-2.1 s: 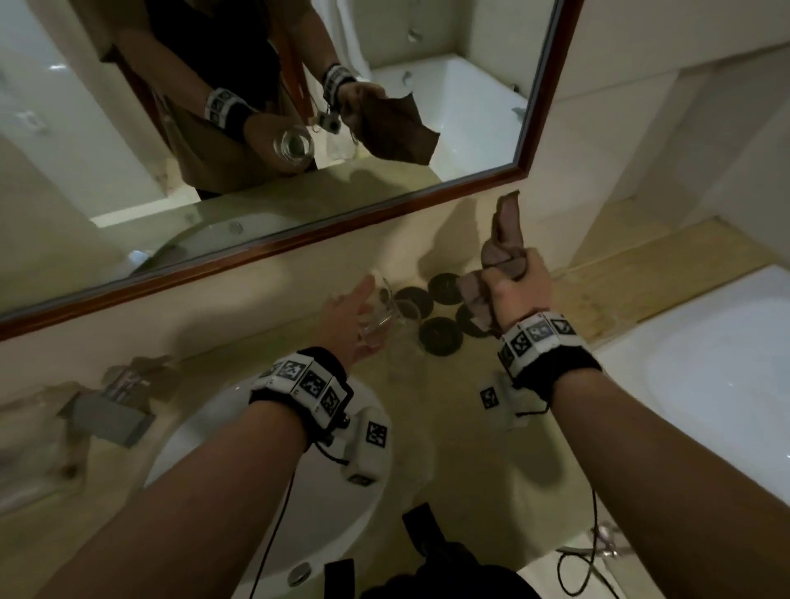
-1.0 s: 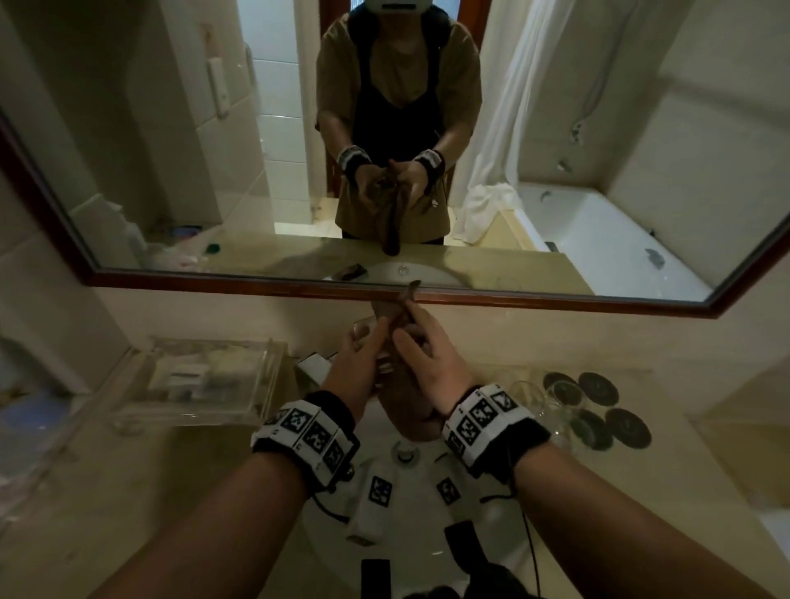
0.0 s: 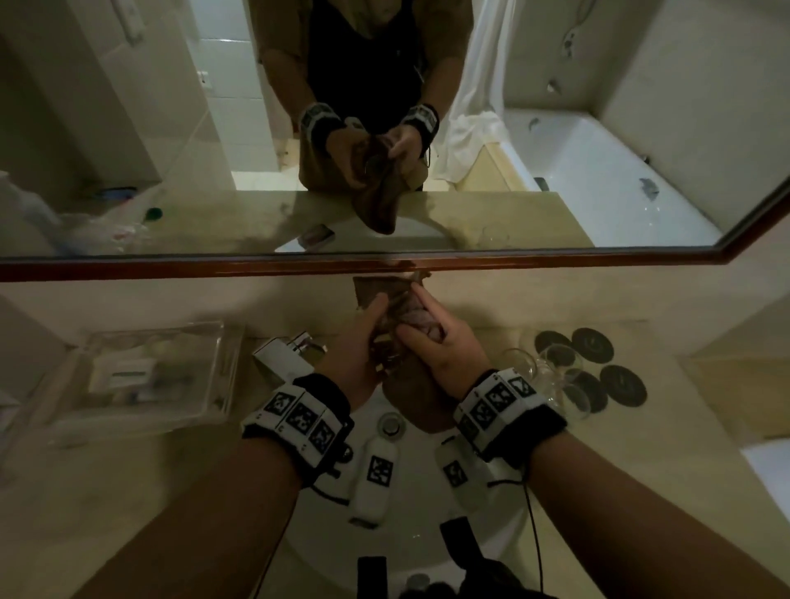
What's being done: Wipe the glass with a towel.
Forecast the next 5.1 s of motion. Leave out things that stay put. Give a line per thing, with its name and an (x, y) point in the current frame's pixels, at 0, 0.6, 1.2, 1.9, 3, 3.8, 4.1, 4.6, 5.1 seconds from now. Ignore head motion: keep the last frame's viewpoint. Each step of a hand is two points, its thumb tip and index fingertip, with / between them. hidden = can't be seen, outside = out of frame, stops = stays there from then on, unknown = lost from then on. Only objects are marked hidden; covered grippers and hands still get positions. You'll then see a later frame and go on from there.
clear drinking glass: (395, 333) (397, 334) (391, 336) (394, 329) (397, 331) (396, 327) (407, 330) (432, 338) (414, 374)
brown towel: (411, 356) (413, 351) (413, 351) (412, 344) (414, 344) (429, 358) (436, 357) (459, 363) (466, 420)
left hand: (384, 299)/(410, 304) (401, 297)/(401, 302) (406, 309)/(396, 306) (412, 309)/(406, 296) (411, 305)/(405, 300) (421, 316)/(405, 297) (427, 315)/(414, 301) (453, 320)/(438, 302) (438, 364)/(419, 337)
right hand: (395, 330)/(412, 281) (386, 348)/(413, 288) (385, 357)/(406, 291) (380, 361)/(403, 295) (390, 366)/(408, 294) (398, 366)/(403, 297) (403, 379)/(419, 297) (431, 383)/(440, 299) (433, 391)/(413, 340)

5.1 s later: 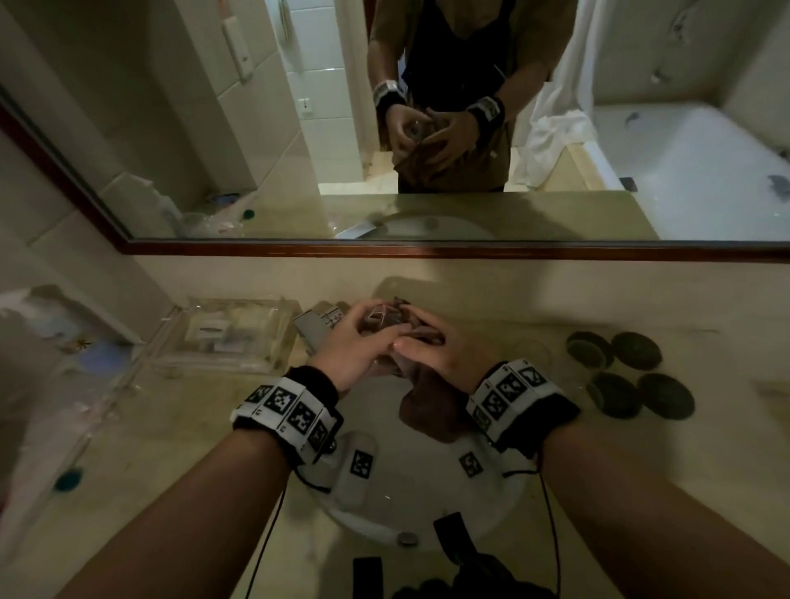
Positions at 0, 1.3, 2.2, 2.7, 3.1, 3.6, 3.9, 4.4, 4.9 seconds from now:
clear drinking glass: (384, 330) (382, 312) (394, 309) (394, 306) (389, 301) stops
brown towel: (423, 373) (407, 340) (413, 335) (408, 319) (406, 317) (407, 318) (404, 318) (399, 316) (397, 315)
left hand: (404, 323)/(396, 302) (397, 310)/(396, 290) (405, 305)/(403, 285) (407, 295)/(399, 284) (406, 292)/(391, 285) (403, 292)/(397, 288) (401, 296)/(395, 283) (402, 287)/(395, 287) (400, 289)/(401, 290)
right hand: (386, 339)/(392, 305) (374, 340)/(389, 296) (383, 339)/(408, 290) (388, 334)/(418, 283) (382, 330)/(414, 280) (380, 326)/(403, 283) (378, 330)/(406, 275) (371, 325)/(397, 274) (368, 323)/(403, 272)

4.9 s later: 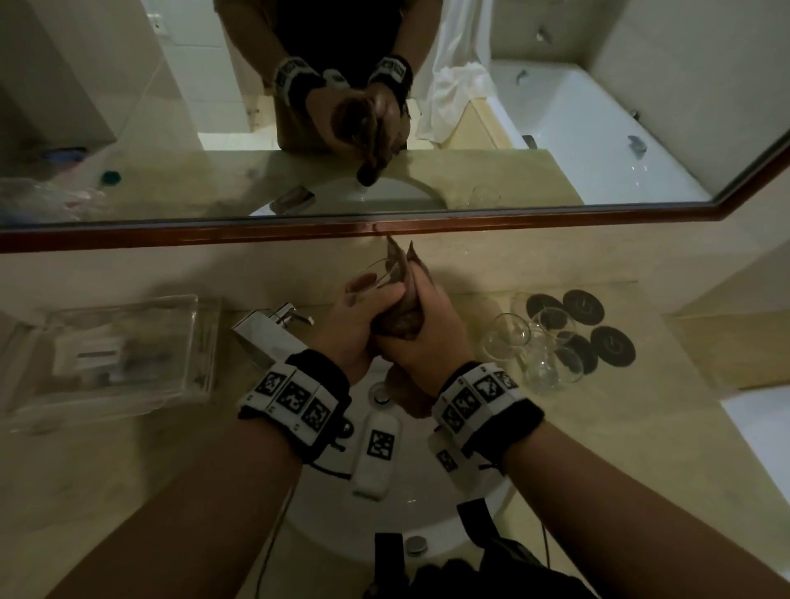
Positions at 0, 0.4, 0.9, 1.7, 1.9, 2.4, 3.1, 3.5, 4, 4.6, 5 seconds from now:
clear drinking glass: (383, 291) (374, 294) (383, 336) (365, 318) (362, 317) (353, 314) (357, 306) (351, 303) (361, 307) (359, 307) (353, 307)
brown towel: (401, 315) (410, 319) (465, 291) (416, 299) (413, 310) (406, 309) (410, 311) (407, 310) (407, 311) (399, 312) (394, 311)
left hand: (404, 284)/(383, 279) (395, 284)/(378, 279) (397, 348)/(392, 315) (378, 319)/(362, 292) (373, 318)/(358, 292) (361, 306)/(350, 288) (361, 306)/(359, 281) (360, 306)/(356, 278) (369, 316)/(359, 280) (372, 316)/(357, 279) (359, 314)/(352, 280)
right hand: (367, 331)/(398, 260) (383, 325)/(396, 285) (493, 233)/(499, 248) (412, 280)/(425, 272) (414, 282)/(416, 292) (376, 328)/(373, 293) (396, 312)/(393, 244) (403, 294)/(392, 254) (402, 272)/(409, 241) (399, 299)/(384, 293) (388, 312)/(383, 278)

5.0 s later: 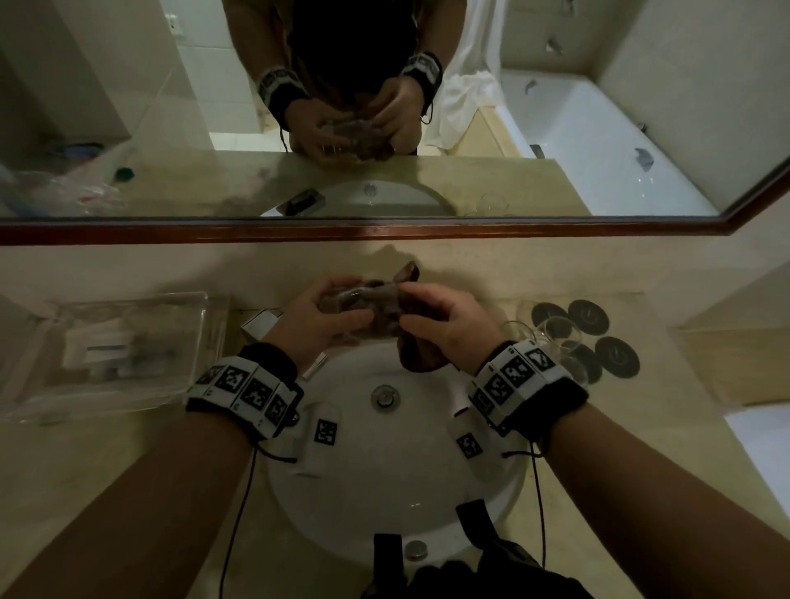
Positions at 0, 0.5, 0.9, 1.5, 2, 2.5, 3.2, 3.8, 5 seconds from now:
clear drinking glass: (364, 310) (375, 319) (379, 313) (388, 320) (396, 298) (428, 285) (433, 296) (445, 275) (411, 274)
brown towel: (405, 315) (401, 320) (402, 316) (402, 320) (412, 297) (448, 288) (462, 298) (466, 279) (433, 276)
left hand: (370, 317)/(364, 283) (387, 328)/(376, 291) (392, 321)/(380, 285) (373, 284)/(387, 299) (394, 290)/(387, 275) (416, 227)/(415, 255) (440, 271)/(420, 266) (422, 235)/(420, 242) (389, 233)/(398, 248)
right hand: (399, 315)/(394, 282) (394, 334)/(391, 281) (399, 347)/(406, 268) (402, 349)/(407, 271) (400, 325)/(413, 246) (445, 327)/(455, 216) (450, 334)/(448, 238) (440, 319)/(477, 205) (424, 299)/(449, 210)

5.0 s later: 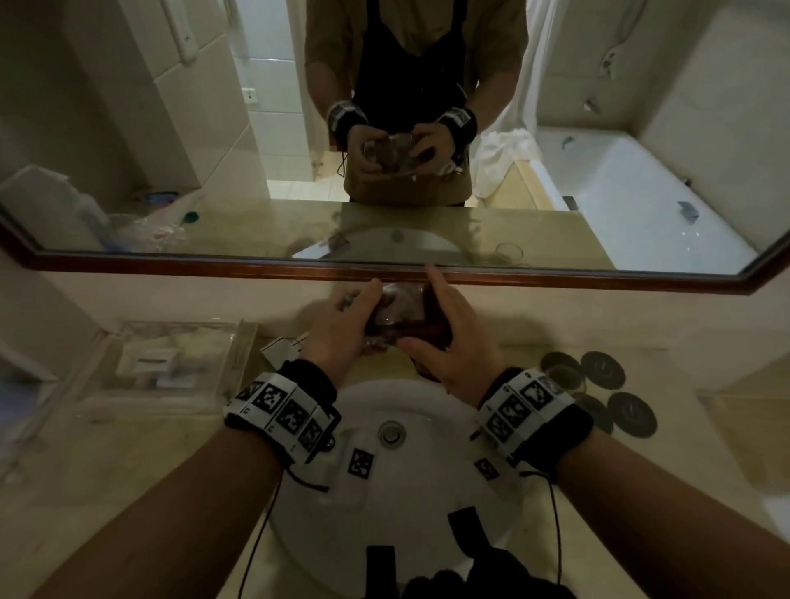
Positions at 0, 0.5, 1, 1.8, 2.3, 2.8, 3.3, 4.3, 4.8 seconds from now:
brown towel: (410, 316) (406, 318) (412, 310) (411, 305) (399, 303) (410, 306) (410, 310) (418, 320) (418, 330)
left hand: (375, 277)/(386, 290) (380, 288)/(379, 297) (393, 296)/(383, 281) (391, 282)/(381, 266) (363, 276)/(376, 280) (385, 284)/(383, 266) (388, 298)/(382, 280) (392, 306)/(385, 282) (395, 317)/(380, 283)
right hand: (399, 336)/(428, 261) (394, 331)/(420, 269) (432, 279)/(421, 284) (418, 272)/(402, 281) (422, 288)/(416, 261) (426, 282)/(414, 264) (429, 282)/(406, 271) (428, 282)/(411, 275) (423, 304)/(413, 294)

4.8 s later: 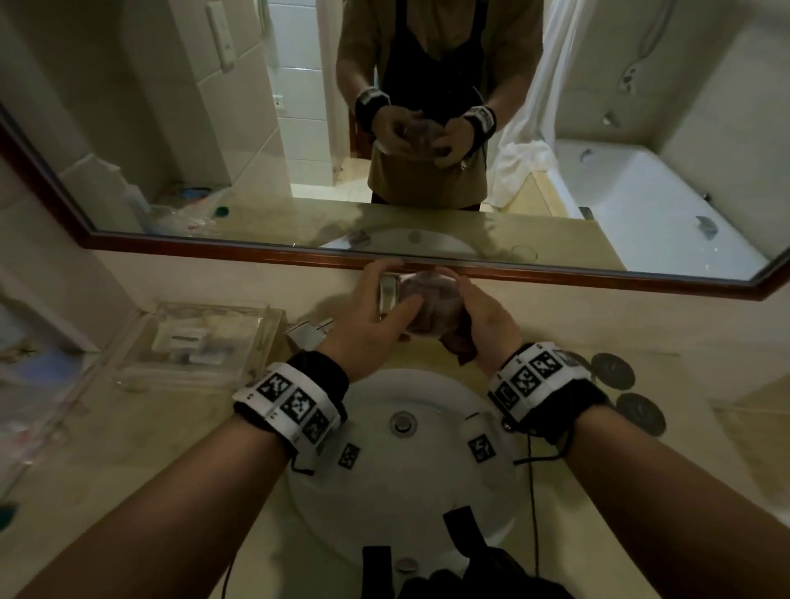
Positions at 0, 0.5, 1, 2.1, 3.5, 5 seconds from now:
clear drinking glass: (421, 303) (423, 299) (427, 294) (422, 291) (387, 307) (404, 280)
brown towel: (438, 309) (440, 302) (444, 299) (439, 297) (401, 305) (414, 282)
left hand: (420, 291)/(407, 263) (421, 305)/(413, 270) (434, 301)/(418, 264) (418, 281)/(410, 254) (392, 286)/(402, 277) (400, 251)/(401, 253)
right hand: (446, 282)/(434, 279) (454, 267)/(433, 265) (464, 268)/(441, 265) (451, 270)/(434, 266) (422, 273)/(400, 261) (438, 240)/(416, 248)

